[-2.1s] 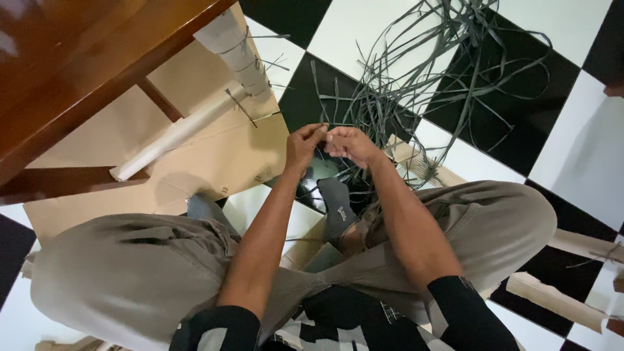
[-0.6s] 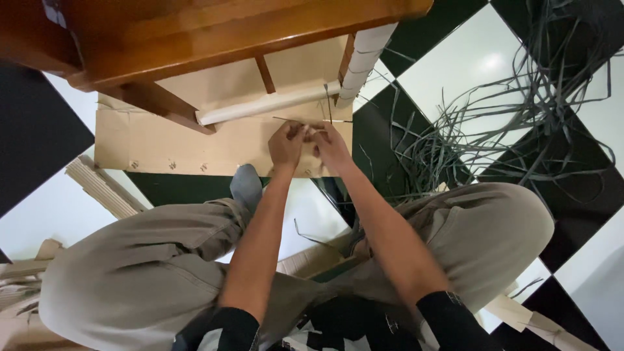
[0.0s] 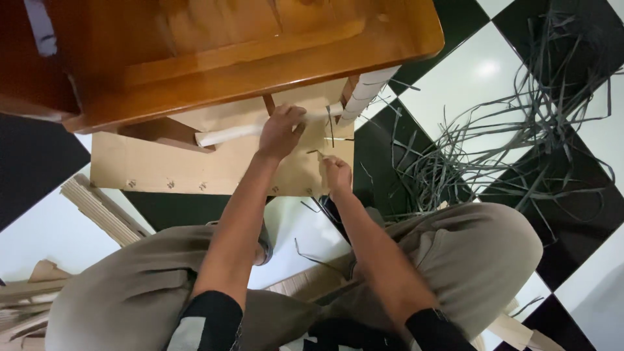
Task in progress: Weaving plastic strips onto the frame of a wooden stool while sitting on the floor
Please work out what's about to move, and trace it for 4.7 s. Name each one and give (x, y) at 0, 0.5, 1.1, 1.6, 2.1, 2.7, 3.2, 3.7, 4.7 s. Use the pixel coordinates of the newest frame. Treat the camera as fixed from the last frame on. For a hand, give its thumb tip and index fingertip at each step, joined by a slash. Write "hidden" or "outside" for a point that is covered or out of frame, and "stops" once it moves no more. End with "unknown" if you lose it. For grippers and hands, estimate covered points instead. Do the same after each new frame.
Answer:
short dark gray plastic strip: (321, 156) (319, 156) (303, 143) (299, 140) (294, 136) (293, 120) (297, 116) (298, 114) (298, 129)
left hand: (305, 124)/(306, 114) (300, 117)/(298, 116) (286, 121)/(287, 126) (298, 115)/(291, 120) (292, 116)/(288, 120) (294, 122)/(293, 121) (295, 119)/(295, 126) (295, 117)/(297, 118) (288, 115)/(293, 111)
right hand: (324, 158)/(324, 163) (323, 139)/(317, 142) (305, 134)/(307, 137) (295, 138)/(298, 132) (297, 142)/(288, 144) (298, 114)/(298, 118) (307, 97)/(306, 106) (318, 119)/(315, 120) (303, 141)/(298, 141)

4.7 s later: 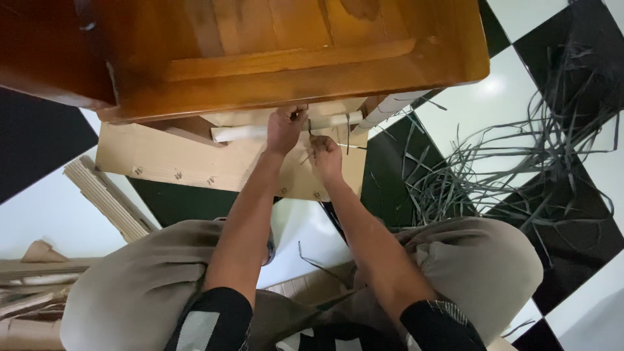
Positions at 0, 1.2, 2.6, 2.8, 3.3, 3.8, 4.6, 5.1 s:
left hand: (302, 112)/(307, 109) (316, 125)/(317, 122) (315, 118)/(314, 112) (319, 128)/(317, 121) (306, 116)/(305, 119) (299, 108)/(303, 112) (306, 118)/(305, 118) (310, 121)/(312, 120)
right hand: (314, 140)/(309, 140) (315, 136)/(311, 132) (321, 128)/(320, 133) (324, 128)/(321, 132) (318, 134)/(320, 139) (317, 143)/(312, 142) (319, 141)/(317, 135) (314, 132)/(311, 130)

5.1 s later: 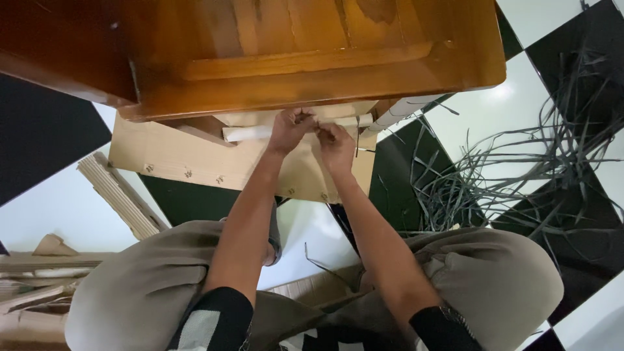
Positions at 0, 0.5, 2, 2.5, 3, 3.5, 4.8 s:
right hand: (319, 130)/(317, 128) (325, 126)/(323, 127) (323, 130)/(319, 128) (323, 130)/(328, 123) (322, 131)/(318, 126) (323, 129)/(323, 127) (322, 145)/(317, 143)

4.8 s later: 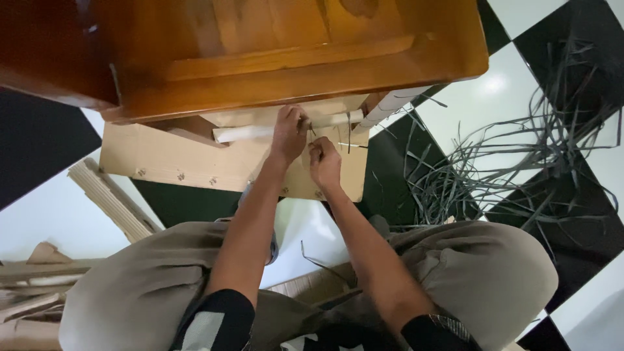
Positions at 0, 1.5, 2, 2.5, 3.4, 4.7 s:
short dark gray plastic strip: (312, 130) (314, 114) stops
short dark gray plastic strip: hidden hidden hidden (450, 175) (325, 151) (274, 127)
left hand: (307, 117)/(305, 121) (378, 186)/(380, 182) (378, 198)/(381, 196) (380, 195)/(382, 192) (331, 153)/(329, 155) (276, 135)/(276, 135)
right hand: (317, 148)/(312, 147) (413, 194)/(417, 193) (431, 206)/(433, 196) (439, 190)/(444, 176) (351, 177)/(350, 174) (284, 142)/(281, 140)

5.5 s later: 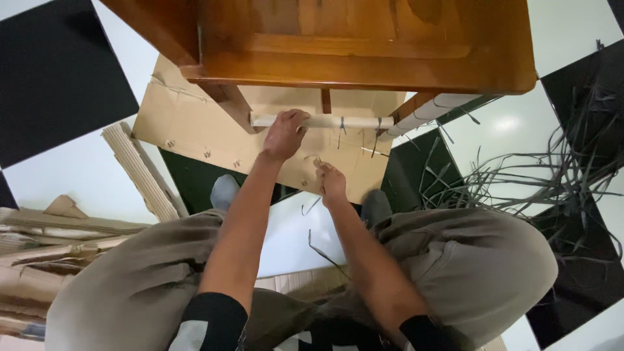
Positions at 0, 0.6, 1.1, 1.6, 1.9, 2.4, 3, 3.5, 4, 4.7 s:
short dark gray plastic strip: (318, 164) (313, 158) (313, 155) (312, 140) (305, 138) (313, 113) (313, 112) (311, 123) (316, 127) (315, 127)
left hand: (304, 130)/(308, 118) (304, 123)/(301, 127) (308, 116)/(304, 119) (308, 110)/(300, 118) (306, 112)/(303, 117) stops
right hand: (329, 165)/(318, 165) (319, 138)/(319, 138) (311, 135)/(316, 137) (315, 143)/(312, 141) (306, 152)/(301, 149) (320, 104)/(318, 109) (322, 98)/(319, 107) (318, 137)/(312, 135) (311, 138)/(319, 131) (311, 138)/(322, 138)

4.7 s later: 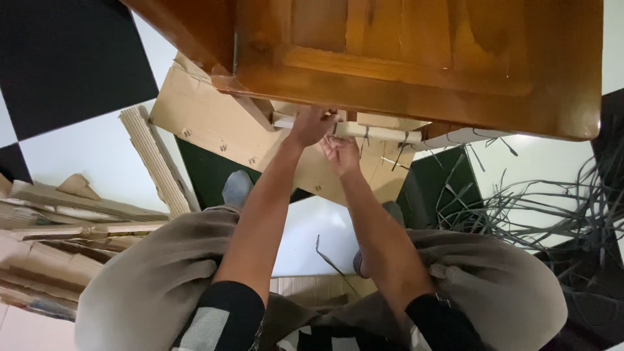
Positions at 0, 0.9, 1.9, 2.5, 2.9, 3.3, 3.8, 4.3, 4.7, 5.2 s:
left hand: (330, 116)/(329, 112) (336, 122)/(335, 121) (340, 128)/(336, 121) (334, 130)/(338, 124) (335, 127)/(338, 122) (339, 126)/(337, 119) (328, 118)/(331, 117) (328, 111)/(329, 112) (330, 108)/(327, 111) (329, 115)/(328, 116)
right hand: (329, 139)/(340, 140) (336, 143)/(332, 143) (340, 131)/(338, 128) (345, 131)/(346, 131) (340, 130)/(339, 126) (340, 128)/(338, 130) (342, 137)/(340, 138) (342, 139)/(336, 141) (340, 143)/(333, 140) (343, 135)/(346, 137)

